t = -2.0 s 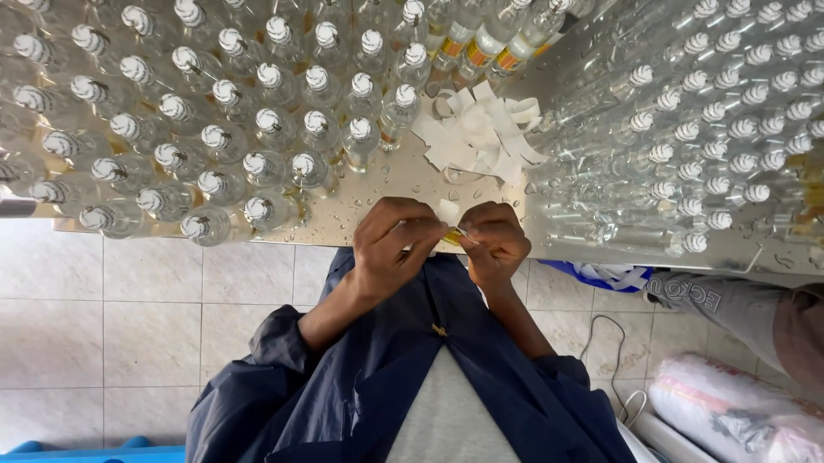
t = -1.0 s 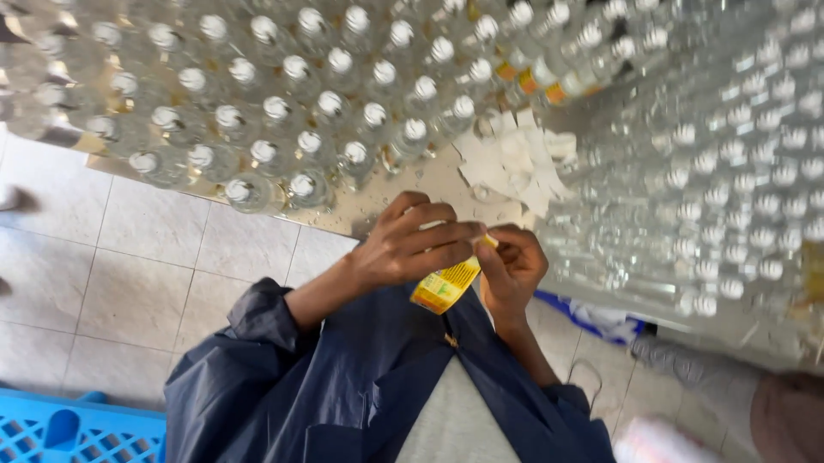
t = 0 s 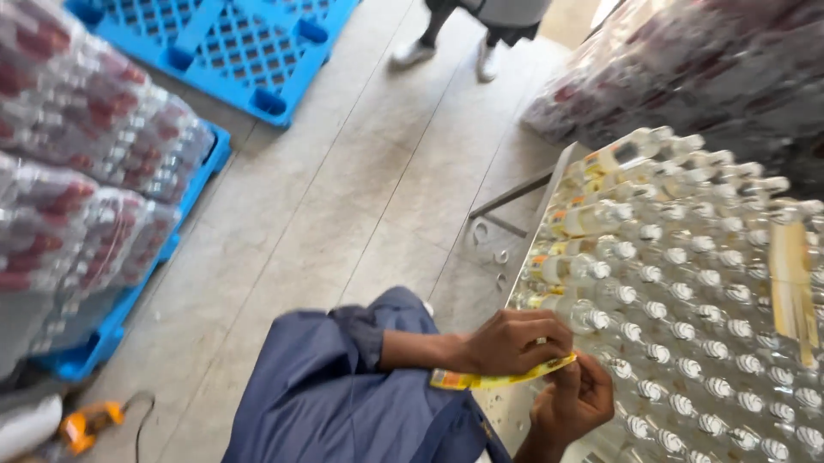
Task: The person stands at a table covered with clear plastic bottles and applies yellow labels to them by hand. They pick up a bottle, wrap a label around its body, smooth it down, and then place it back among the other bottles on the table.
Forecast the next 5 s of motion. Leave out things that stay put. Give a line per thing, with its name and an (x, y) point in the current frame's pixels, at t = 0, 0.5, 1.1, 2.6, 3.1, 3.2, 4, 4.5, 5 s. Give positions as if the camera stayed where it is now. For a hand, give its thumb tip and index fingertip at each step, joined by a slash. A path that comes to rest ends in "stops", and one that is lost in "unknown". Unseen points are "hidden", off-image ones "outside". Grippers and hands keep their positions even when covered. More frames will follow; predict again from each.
yellow bottle label: (505, 377) (524, 374) (462, 257) (476, 295) (555, 341) (565, 361) outside outside (550, 393)
clear plastic bottle: (616, 377) (616, 377) (616, 377) (616, 377) (616, 377) (616, 377) (616, 377) (608, 375) (556, 315)
left hand: (566, 349)/(566, 350) (575, 334)/(567, 335) (460, 241)/(464, 247) (492, 228)/(484, 224) (553, 304)/(549, 275) (562, 326)/(571, 278) (596, 404)/(601, 382) (586, 394)/(599, 361) (540, 310)/(540, 301)
right hand: (568, 358)/(579, 357) (577, 347)/(581, 336) (474, 243)/(491, 241) (506, 268)/(506, 262) (582, 319)/(591, 316) (597, 337)/(596, 335) outside outside (541, 365)/(550, 345)

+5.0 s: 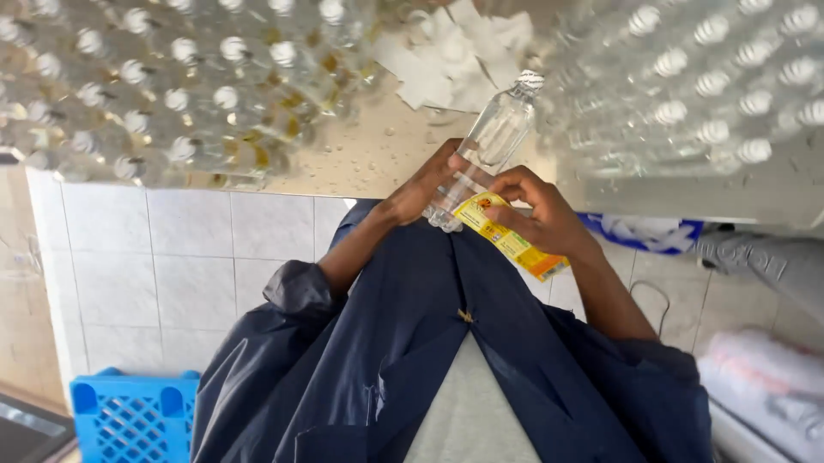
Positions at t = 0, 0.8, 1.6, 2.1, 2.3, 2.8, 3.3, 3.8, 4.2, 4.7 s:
yellow bottle label: (510, 238) (416, 186) (444, 188) (448, 201) (427, 193) (422, 193) (425, 192) stops
clear plastic bottle: (487, 149) (380, 91) (400, 89) (377, 91) (388, 100) (388, 98) (381, 92) stops
left hand: (455, 155)/(474, 144) (336, 120)/(377, 96) (370, 130)/(388, 92) (350, 115)/(375, 95) (349, 119)/(389, 106) (351, 113)/(387, 101) (341, 118)/(381, 102) stops
right hand: (486, 214)/(491, 187) (381, 165)/(382, 141) (408, 157)/(407, 137) (403, 163)/(406, 140) (382, 162)/(387, 139) (375, 163)/(378, 140) (378, 162)/(380, 140) stops

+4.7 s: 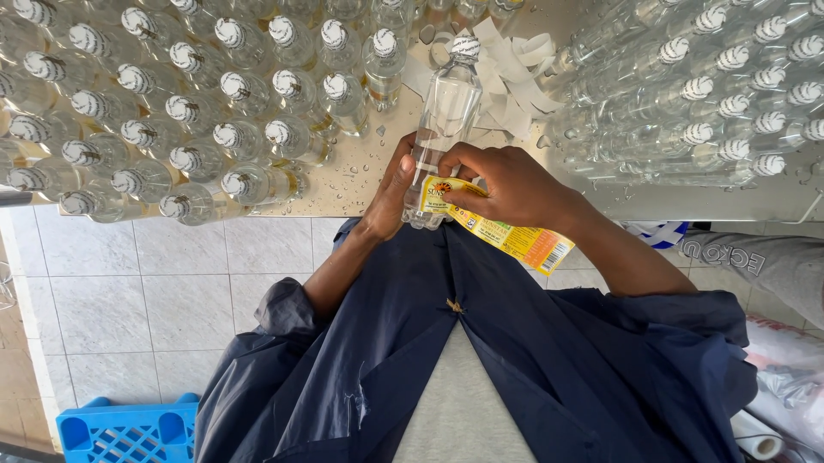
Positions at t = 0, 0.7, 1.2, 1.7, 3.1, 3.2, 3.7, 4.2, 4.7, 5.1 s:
yellow bottle label: (497, 226) (472, 221) (450, 208) (450, 203) (413, 192) (395, 184) (421, 169) (461, 191) (452, 210) (447, 288)
clear plastic bottle: (444, 129) (438, 135) (435, 141) (423, 145) (345, 157) (334, 154) (377, 149) (455, 142) (443, 173) (398, 270)
white label backing strip: hidden hidden hidden hidden (504, 125) (540, 83) (573, 30) stops
left hand: (409, 163)/(433, 136) (396, 163)/(422, 130) (389, 186)/(425, 143) (373, 191)/(411, 147) (386, 208)/(360, 164) (352, 185)/(335, 149) (419, 180)/(370, 163) (482, 119)/(463, 91) (468, 116)/(464, 122) (354, 291)/(368, 275)
right hand: (447, 196)/(446, 174) (420, 222)/(449, 167) (417, 205)/(465, 170) (414, 225)/(449, 155) (531, 109)/(543, 107) (574, 87)/(582, 76) (404, 211)/(433, 160) (439, 208)/(445, 162) (424, 242)/(437, 186) (444, 255)/(408, 237)

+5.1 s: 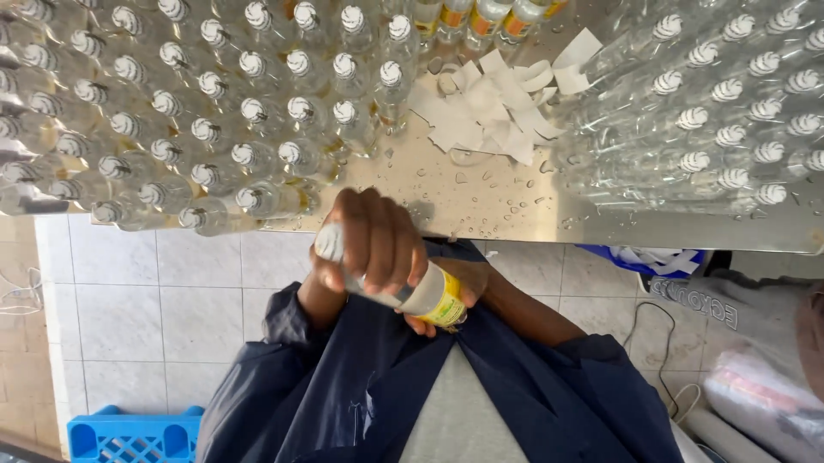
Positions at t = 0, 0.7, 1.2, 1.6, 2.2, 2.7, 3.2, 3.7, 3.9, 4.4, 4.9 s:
clear plastic bottle: (390, 279) (345, 202) (304, 192) (295, 193) hidden hidden hidden hidden hidden hidden hidden
clear plastic bottle: hidden hidden hidden hidden (638, 171) (638, 170) (609, 173) stops
bunch of white backing paper scraps: (484, 108) (484, 108) (484, 108) (484, 108) (484, 108) (484, 108) (510, 107) (489, 101) (471, 92) (453, 132) (482, 156)
left hand: (337, 291)/(352, 277) (353, 199)/(324, 176) (279, 219)/(234, 209) (269, 217)/(220, 219) (273, 229)/(247, 241) (358, 233)/(348, 228) (477, 164)/(471, 83) (470, 157)/(457, 91) (460, 146)/(462, 107) (452, 143)/(439, 109) (433, 132)/(422, 127)
right hand: (439, 269)/(406, 250) (361, 222)/(366, 180) (312, 211)/(324, 181) (307, 209)/(314, 183) (461, 199)/(453, 193) (646, 159)/(687, 162) (624, 186)/(691, 171) (490, 76)/(535, 58) (458, 116)/(483, 90) (456, 149)/(458, 125) (493, 179)/(484, 173)

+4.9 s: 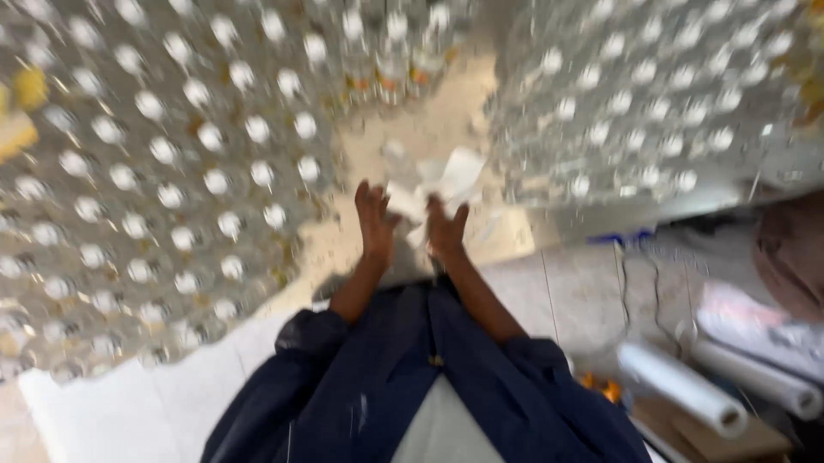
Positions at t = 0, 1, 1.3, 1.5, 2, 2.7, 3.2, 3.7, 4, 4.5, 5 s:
bunch of white backing paper scraps: (431, 193) (486, 228) (483, 224) (467, 233) (440, 204) (475, 214) (508, 238) (566, 276) (561, 262) (633, 253) hidden
left hand: (375, 191)/(366, 183) (430, 211)/(443, 198) (458, 207)/(480, 215) (463, 196)/(485, 206) (435, 184)/(446, 187) (404, 169)/(411, 156) (505, 210)/(518, 203) (542, 240)/(549, 206) (559, 276)/(582, 235) (495, 216)/(484, 187) (474, 219)/(456, 192)
right hand: (450, 205)/(441, 199) (500, 222)/(508, 222) (486, 226)/(498, 236) (469, 224)/(498, 205) (433, 235)/(456, 186) (462, 238)/(464, 219) (513, 221)/(507, 222) (605, 261)/(584, 221) (566, 235)/(545, 218) (676, 263)/(644, 250) (667, 205)/(655, 205)

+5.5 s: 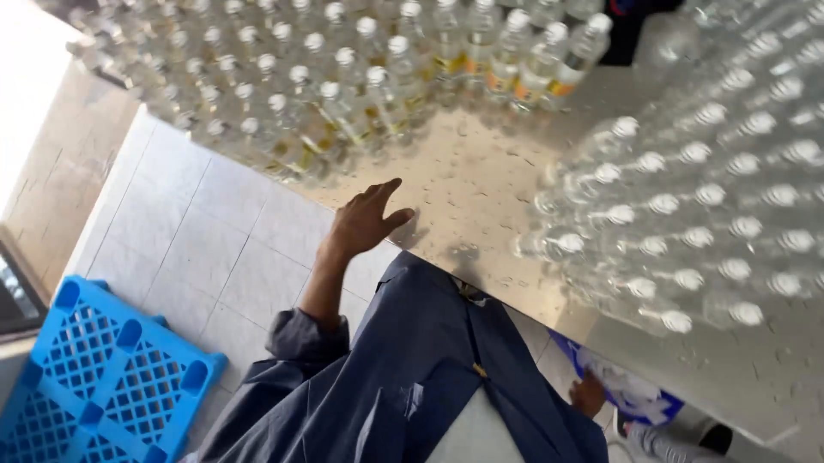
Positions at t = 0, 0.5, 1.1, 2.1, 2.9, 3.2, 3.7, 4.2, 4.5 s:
small bunch of yellow labels: hidden hidden hidden hidden outside outside (380, 128) outside outside
left hand: (412, 211)/(397, 179) outside outside outside outside outside (338, 55)/(348, 63) (432, 242)/(473, 235) (428, 266)/(464, 251)
right hand: (576, 381)/(593, 361) (529, 334)/(530, 343) (322, 119)/(349, 109) outside outside (316, 2)/outside (399, 162)/(410, 148) (785, 279)/(793, 280) outside/(801, 265)

